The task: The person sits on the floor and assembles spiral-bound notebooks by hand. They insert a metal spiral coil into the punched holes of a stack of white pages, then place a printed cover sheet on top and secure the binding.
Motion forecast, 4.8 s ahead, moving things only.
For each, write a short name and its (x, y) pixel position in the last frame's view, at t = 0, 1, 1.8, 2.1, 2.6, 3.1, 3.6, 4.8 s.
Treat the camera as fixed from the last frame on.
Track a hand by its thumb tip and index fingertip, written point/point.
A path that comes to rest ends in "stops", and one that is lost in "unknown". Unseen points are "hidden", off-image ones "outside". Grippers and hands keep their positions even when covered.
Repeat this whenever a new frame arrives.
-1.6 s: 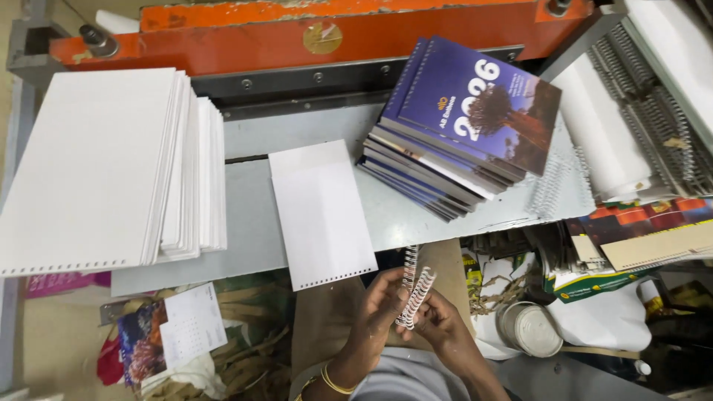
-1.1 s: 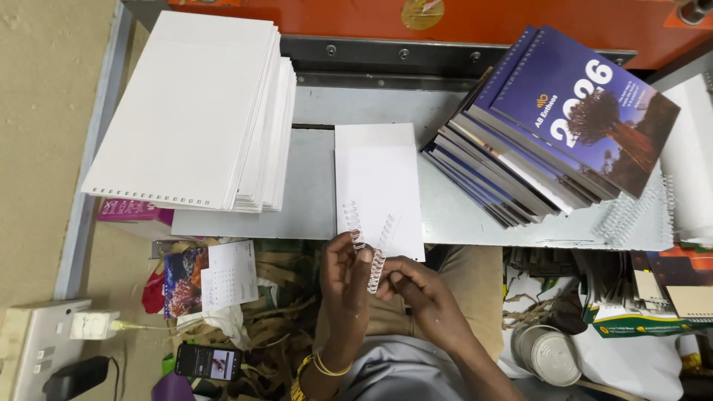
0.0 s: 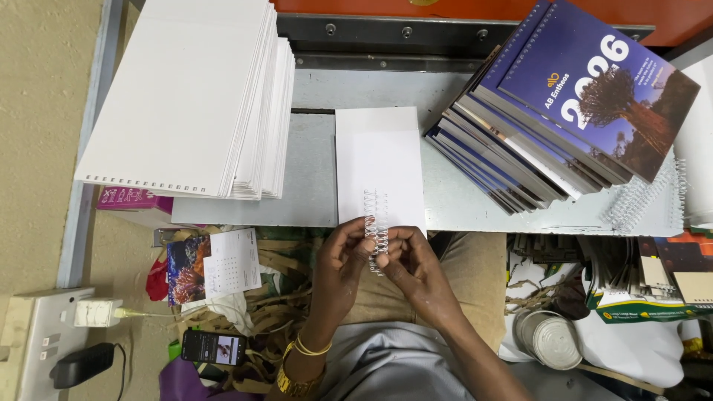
white wire binding coil: (382, 232) (446, 250) (367, 258) (356, 253) (371, 254) (385, 255) (387, 253) (391, 249)
white wire binding coil: (369, 217) (312, 168) (323, 180) stops
left hand: (372, 242)/(370, 220) (317, 186)/(309, 177) (362, 278)/(361, 258) (354, 264)/(356, 262) (351, 252)/(356, 258) (351, 250)/(350, 266) (354, 250)/(355, 265) (356, 249)/(361, 253)
right hand: (378, 260)/(385, 234) (453, 267)/(443, 243) (367, 265)/(366, 247) (364, 257)/(363, 245) (364, 256)/(362, 246) (365, 283)/(371, 284) (356, 249)/(373, 258) (361, 244)/(369, 259)

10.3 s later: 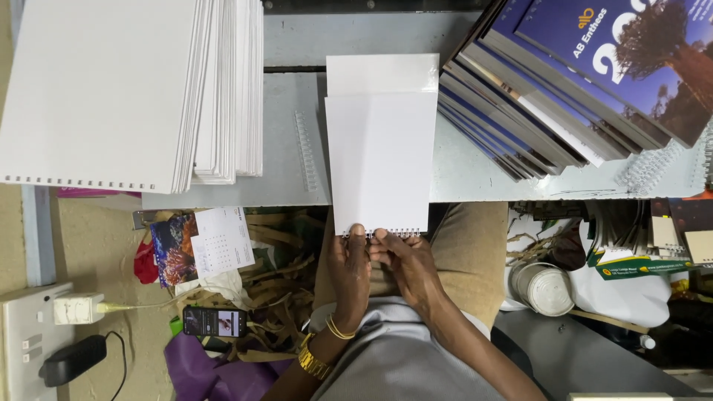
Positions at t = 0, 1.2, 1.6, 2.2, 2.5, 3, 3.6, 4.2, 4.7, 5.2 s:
left hand: (358, 227)/(365, 243) (374, 230)/(376, 242) (373, 228)/(374, 242) (373, 227)/(376, 241) (379, 229)/(384, 241) (388, 228)/(387, 247) (397, 230)/(394, 247) (393, 229)/(391, 247) (377, 231)/(378, 235) (354, 231)/(356, 240)
right hand: (378, 232)/(377, 243) (384, 232)/(384, 235) (383, 232)/(384, 233) (392, 231)/(392, 230) (400, 231)/(397, 232) (405, 232)/(402, 231) (411, 235)/(408, 231) (408, 232)/(406, 228) (412, 225)/(409, 235) (409, 232)/(408, 237)

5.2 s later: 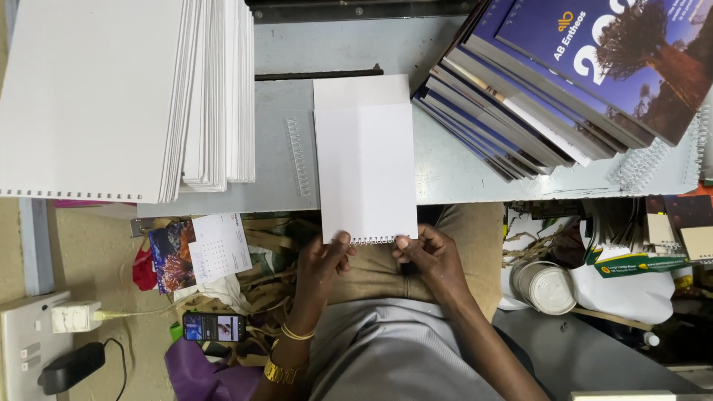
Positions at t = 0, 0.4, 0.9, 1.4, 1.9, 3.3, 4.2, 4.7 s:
white wire binding coil: (370, 241) (381, 248) (458, 293) outside outside hidden hidden hidden
white punched calendar pages with backing board: (365, 159) (371, 164) (400, 232) outside outside hidden hidden hidden
calendar page set with purple 2026 cover: (602, 47) (602, 47) (602, 47) (602, 47) (602, 47) outside (416, 228) (454, 203)
left hand: (346, 237)/(348, 246) (354, 245)/(350, 244) (414, 284)/(408, 288) (467, 287)/(478, 276) (464, 271)/(466, 262) (417, 275)/(431, 261) (322, 244)/(320, 215) (109, 199)/(122, 201)
right hand: (400, 237)/(400, 243) (411, 238)/(414, 249) (496, 303)/(465, 276) outside outside outside (445, 252)/(447, 224) (482, 241)/(480, 204)

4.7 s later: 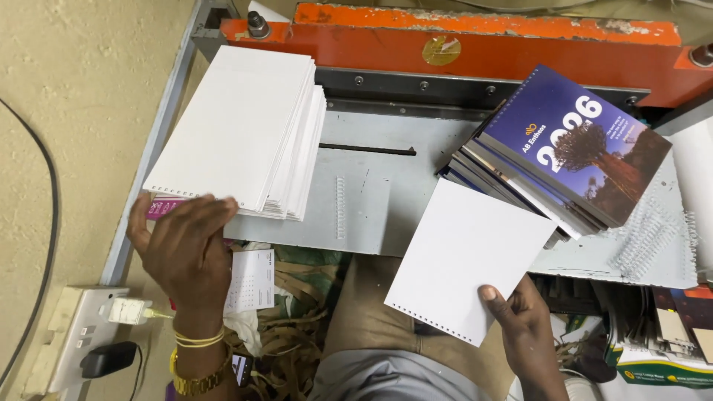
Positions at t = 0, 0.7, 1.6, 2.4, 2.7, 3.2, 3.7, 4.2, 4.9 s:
white wire binding coil: (341, 207) (341, 207) (341, 207) (341, 207) (341, 207) (341, 207) (341, 207) (341, 207) (355, 244)
calendar page set with purple 2026 cover: (468, 261) (455, 242) (449, 226) (444, 245) (444, 235) (440, 241) (402, 225) (403, 233) (392, 226)
white punched backing board: (228, 125) (267, 168) (402, 164) (454, 239) (458, 228) (453, 230) (401, 154) (404, 169) (394, 169)
left hand: (224, 205)/(236, 205) (292, 263)/(284, 254) (370, 275)/(376, 252) (407, 237)/(406, 223) (403, 228)/(401, 222) (406, 233)/(400, 225) (392, 235)/(383, 227) (374, 282)/(383, 294) (360, 282)/(372, 292)
right hand: (488, 286)/(488, 261) (483, 271)/(471, 242) (464, 243)/(464, 211) (436, 238)/(448, 208) (441, 232)/(442, 226) (441, 237)/(442, 229) (431, 260)/(432, 237) (432, 264)/(429, 256) (330, 214)/(316, 218)

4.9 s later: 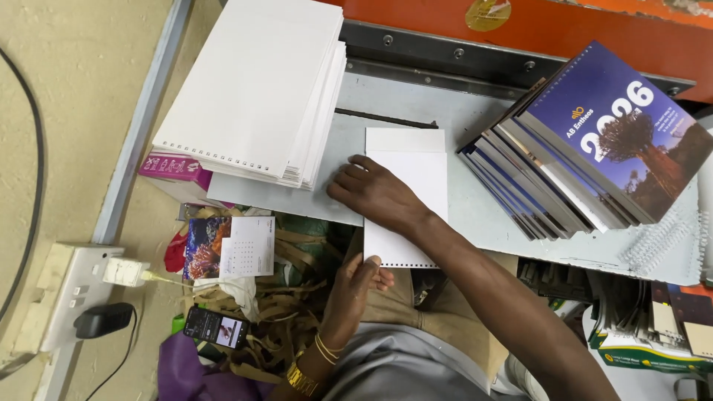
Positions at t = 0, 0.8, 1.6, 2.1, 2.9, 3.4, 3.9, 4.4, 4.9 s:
white wire binding coil: (369, 217) (380, 259) (409, 260) stops
white punched backing board: (405, 141) (410, 135) (410, 134) (416, 133) (424, 127) (428, 136) (433, 135) (438, 141) (434, 132)
left hand: (376, 259)/(385, 269) (375, 271)/(382, 270) (377, 258)/(379, 273) (381, 256)/(382, 260) (377, 254)/(375, 264) (379, 253)/(382, 250) (379, 251)/(386, 254) (380, 248)/(384, 256) (378, 254)/(382, 262)
right hand: (349, 185)/(334, 189) (385, 265)/(381, 252) (378, 292)/(384, 288) (388, 256)/(387, 266) (387, 254)/(393, 273) (383, 259)/(389, 272) (384, 255)/(399, 275) (385, 256)/(382, 260) (392, 258)/(386, 264)

